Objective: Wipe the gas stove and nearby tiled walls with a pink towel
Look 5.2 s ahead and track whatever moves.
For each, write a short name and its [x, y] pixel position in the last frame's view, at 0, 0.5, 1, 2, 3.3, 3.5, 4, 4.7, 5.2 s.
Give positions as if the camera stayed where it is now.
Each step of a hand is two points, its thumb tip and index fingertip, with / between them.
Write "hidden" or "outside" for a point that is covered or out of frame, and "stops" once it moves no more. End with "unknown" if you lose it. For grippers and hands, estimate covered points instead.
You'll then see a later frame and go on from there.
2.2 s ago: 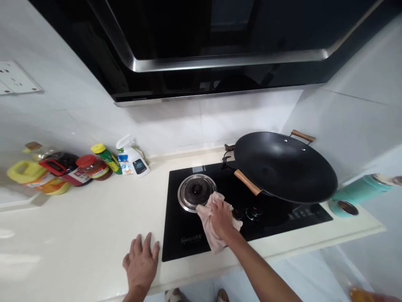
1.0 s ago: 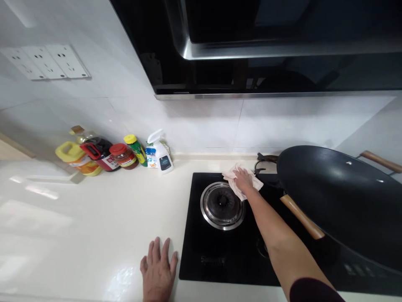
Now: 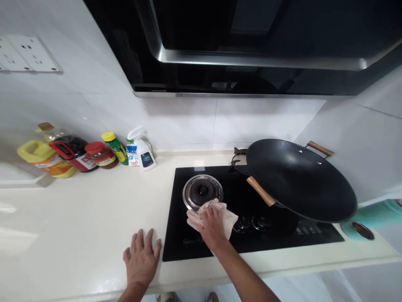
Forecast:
pink towel: [214, 218] [195, 249] [209, 233] [232, 193] [261, 250] [281, 239] [269, 216] [253, 211] [244, 203]
right hand: [202, 223]/[200, 215] [187, 269]/[186, 260] [223, 224]/[219, 211] [225, 189]/[229, 183] [262, 253]/[258, 242] [281, 237]/[279, 229] [258, 205]/[259, 203] [255, 230]/[248, 227] [247, 211]/[243, 198]

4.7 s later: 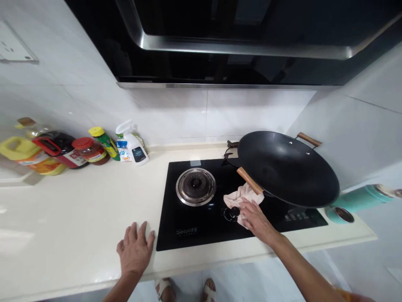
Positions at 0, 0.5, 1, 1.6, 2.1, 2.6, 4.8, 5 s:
pink towel: [244, 201] [236, 195] [226, 192] [225, 231] [270, 209] [249, 196] [247, 251] [248, 226]
right hand: [245, 219]/[239, 216] [239, 201]/[235, 189] [217, 199]/[219, 189] [222, 245]/[222, 231] [267, 205]/[270, 201] [243, 196]/[246, 188] [249, 234]/[246, 224] [247, 219]/[247, 211]

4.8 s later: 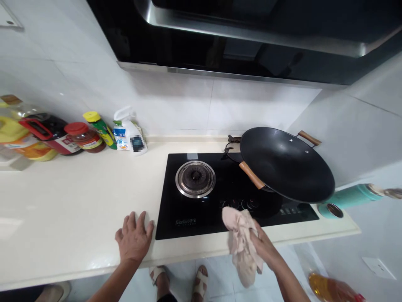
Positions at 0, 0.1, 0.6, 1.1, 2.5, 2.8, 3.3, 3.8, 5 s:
pink towel: [243, 242] [246, 218] hidden hidden [298, 250] [278, 220] [266, 225] [212, 221] [191, 228]
right hand: [246, 226]/[243, 216] [245, 212]/[245, 204] unknown

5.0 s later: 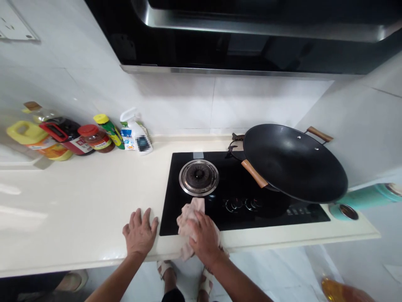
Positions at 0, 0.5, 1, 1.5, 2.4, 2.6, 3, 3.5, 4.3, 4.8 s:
pink towel: [195, 225] [192, 236] [205, 220] [174, 227] [291, 231] [262, 233] [181, 242] [151, 248] [147, 262] [153, 271]
left hand: [153, 218]/[148, 210] [154, 218]/[148, 210] [154, 220]/[149, 211] [153, 219]/[148, 210] [154, 217]/[149, 210] [155, 218]/[149, 210] [155, 221]/[150, 211] [145, 246]/[147, 232] [115, 252]/[123, 249] [91, 262]/[100, 269]
right hand: [191, 236]/[188, 221] [200, 232]/[197, 215] [204, 216]/[208, 197] [171, 236]/[172, 218] [292, 230]/[309, 229] [261, 236]/[274, 231] [181, 252]/[187, 238] [153, 259]/[157, 238] [182, 260]/[184, 253] [210, 268]/[213, 261]

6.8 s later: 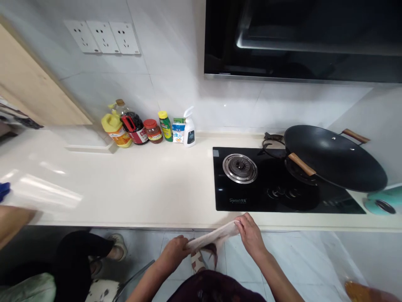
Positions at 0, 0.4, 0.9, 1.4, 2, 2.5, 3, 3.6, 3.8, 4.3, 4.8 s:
pink towel: [214, 237] [229, 242] [242, 274] [264, 272] [272, 284] [269, 267] [254, 259] [226, 203] [223, 197] [224, 207] [222, 212]
left hand: [187, 250]/[187, 252] [189, 242]/[187, 247] [210, 258]/[209, 257] [232, 267]/[228, 257] [251, 283]/[246, 273] [240, 270]/[233, 254] [203, 254]/[201, 241] [187, 170]/[189, 171] [188, 160]/[191, 161] [185, 209]/[186, 211] [184, 215]/[185, 213]
right hand: [237, 220]/[235, 226] [276, 230]/[268, 228] [293, 244]/[282, 243] [307, 253]/[296, 251] [310, 259]/[300, 261] [321, 262]/[305, 249] [306, 239]/[292, 232] [260, 166]/[256, 168] [255, 160]/[252, 163] [262, 217]/[261, 223] [262, 215]/[262, 218]

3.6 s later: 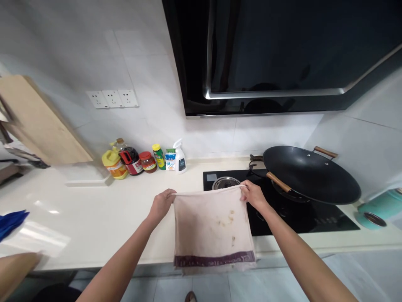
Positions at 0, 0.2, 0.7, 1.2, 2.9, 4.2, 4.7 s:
pink towel: [212, 228] [210, 222] [212, 234] [214, 241] [212, 227] hidden [226, 227]
left hand: [174, 197]/[177, 197] [177, 187]/[180, 188] [173, 239]/[174, 241] [175, 248]/[177, 246] [177, 243]/[179, 244] unknown
right hand: [242, 187]/[240, 190] [238, 182]/[236, 185] [250, 242]/[251, 249] [255, 241]/[258, 245] [193, 225]/[196, 222] unknown

